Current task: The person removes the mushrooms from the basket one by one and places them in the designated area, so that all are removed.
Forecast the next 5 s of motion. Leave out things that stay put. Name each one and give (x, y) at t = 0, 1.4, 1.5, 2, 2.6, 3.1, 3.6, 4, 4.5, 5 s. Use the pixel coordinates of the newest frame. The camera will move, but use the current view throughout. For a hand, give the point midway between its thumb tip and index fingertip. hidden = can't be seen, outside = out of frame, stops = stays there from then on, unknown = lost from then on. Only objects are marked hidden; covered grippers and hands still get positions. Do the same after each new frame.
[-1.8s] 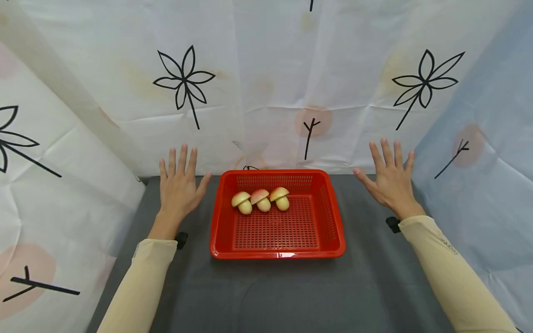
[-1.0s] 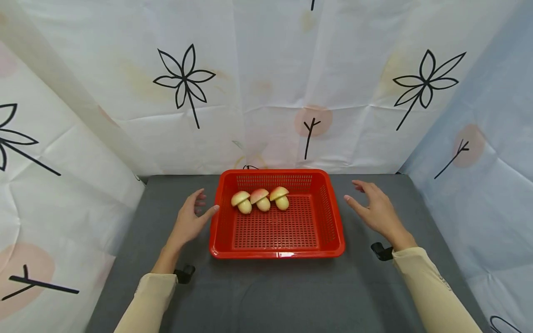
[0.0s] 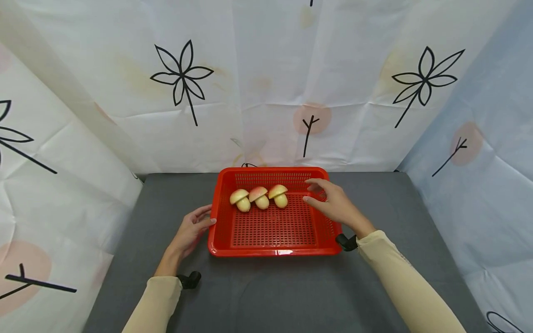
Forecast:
toy mushroom with red-yellow cap: (278, 194) (278, 193) (278, 194) (279, 194) (280, 187) (289, 184) (306, 185) (325, 183) (346, 182) (354, 188)
right hand: (304, 191) (277, 195) (277, 196) (278, 196) (279, 189) (289, 187) (306, 188) (326, 186) (348, 185) (356, 190)

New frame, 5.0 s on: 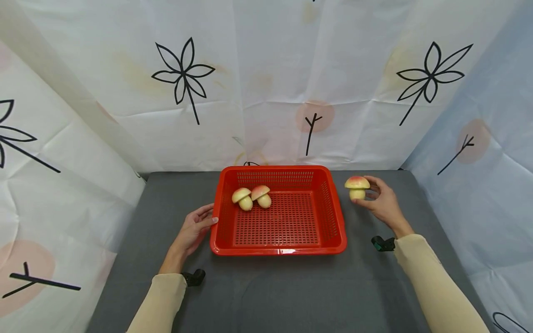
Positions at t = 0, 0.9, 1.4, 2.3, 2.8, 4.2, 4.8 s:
toy mushroom with red-yellow cap: (357, 187) (349, 199) stops
right hand: (359, 189) (351, 200) (351, 200) (350, 200) (352, 196) (318, 173) (283, 181)

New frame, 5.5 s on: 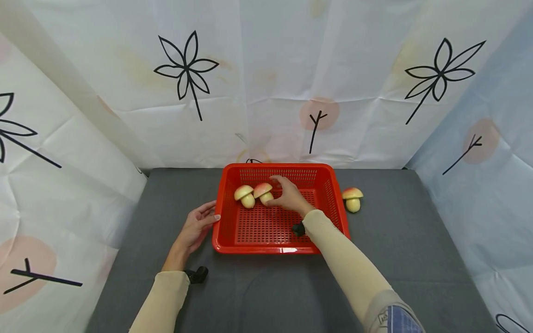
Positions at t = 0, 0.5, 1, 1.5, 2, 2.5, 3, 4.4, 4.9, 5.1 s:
toy mushroom with pinkish cap: (263, 192) (264, 193) (265, 196) (267, 193) (273, 190) (283, 189) (301, 185) (366, 184) (377, 188) (379, 191)
right hand: (265, 191) (260, 196) (262, 198) (264, 195) (270, 191) (280, 190) (299, 187) (365, 186) (378, 188) (380, 191)

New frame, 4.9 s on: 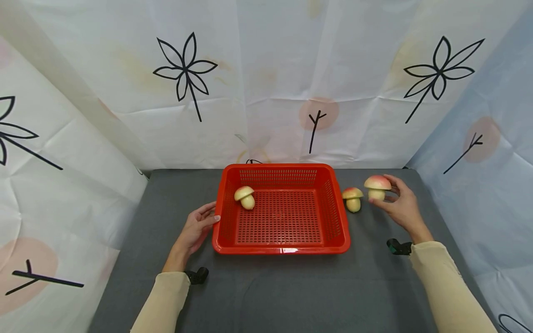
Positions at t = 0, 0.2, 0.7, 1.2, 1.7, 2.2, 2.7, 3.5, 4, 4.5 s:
toy mushroom with pinkish cap: (377, 188) (379, 191) (379, 200) stops
right hand: (378, 188) (380, 191) (380, 201) (378, 203) (378, 199) (377, 198) (377, 198) (378, 198) (384, 194) (378, 184)

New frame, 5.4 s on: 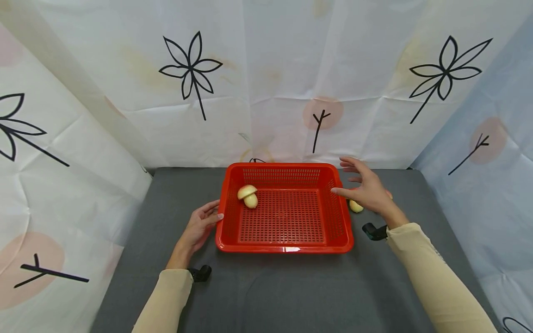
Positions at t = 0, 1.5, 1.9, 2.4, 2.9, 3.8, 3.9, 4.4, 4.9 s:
toy mushroom with yellowish cap: (248, 195) (248, 195) (248, 195) (247, 194) (247, 197) (247, 200) (247, 200) (252, 194) (258, 191)
right hand: (336, 174) (259, 188) (252, 194) (246, 195) (243, 200) (243, 203) (243, 202) (248, 197) (254, 192)

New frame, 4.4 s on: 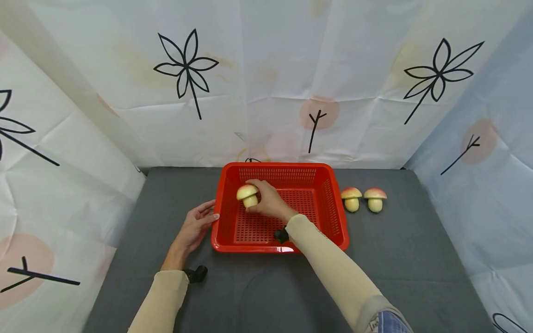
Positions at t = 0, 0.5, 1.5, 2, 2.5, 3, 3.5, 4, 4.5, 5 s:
toy mushroom with yellowish cap: (248, 194) (255, 191) (284, 188) (303, 188) (327, 186) (349, 187) (367, 188) (382, 190) (398, 193) (406, 198)
right hand: (244, 197) (250, 192) (280, 190) (301, 189) (325, 187) (348, 188) (366, 190) (382, 190) (398, 192) (407, 196)

